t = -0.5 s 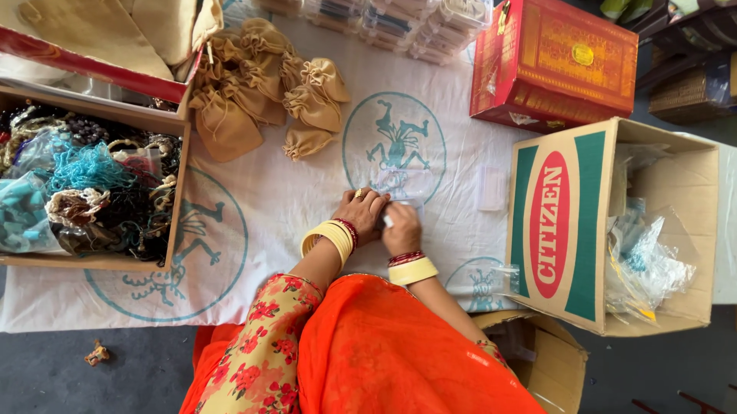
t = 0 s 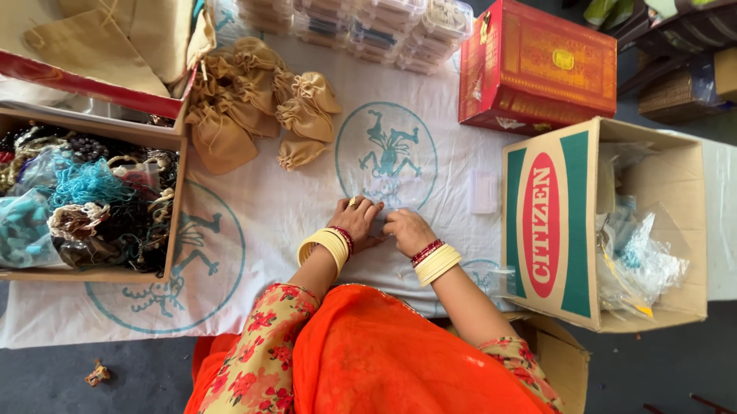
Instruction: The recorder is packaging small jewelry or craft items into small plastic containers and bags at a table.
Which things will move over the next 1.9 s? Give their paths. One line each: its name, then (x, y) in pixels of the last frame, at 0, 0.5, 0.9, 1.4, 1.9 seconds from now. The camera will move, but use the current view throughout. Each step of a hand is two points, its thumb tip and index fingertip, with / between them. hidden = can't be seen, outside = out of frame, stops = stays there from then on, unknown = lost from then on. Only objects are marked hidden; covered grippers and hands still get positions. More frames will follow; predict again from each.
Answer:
small white cloth: (399, 208) (416, 190) (378, 196) (383, 192) (393, 182)
left hand: (381, 240)/(380, 202) (378, 243)/(382, 203) (377, 243)/(380, 207) (378, 244)/(375, 227) (379, 242)/(373, 229)
right hand: (395, 233)/(387, 235) (412, 195)/(406, 182) (380, 199)/(371, 190) (381, 194)/(376, 186) (394, 183)/(389, 175)

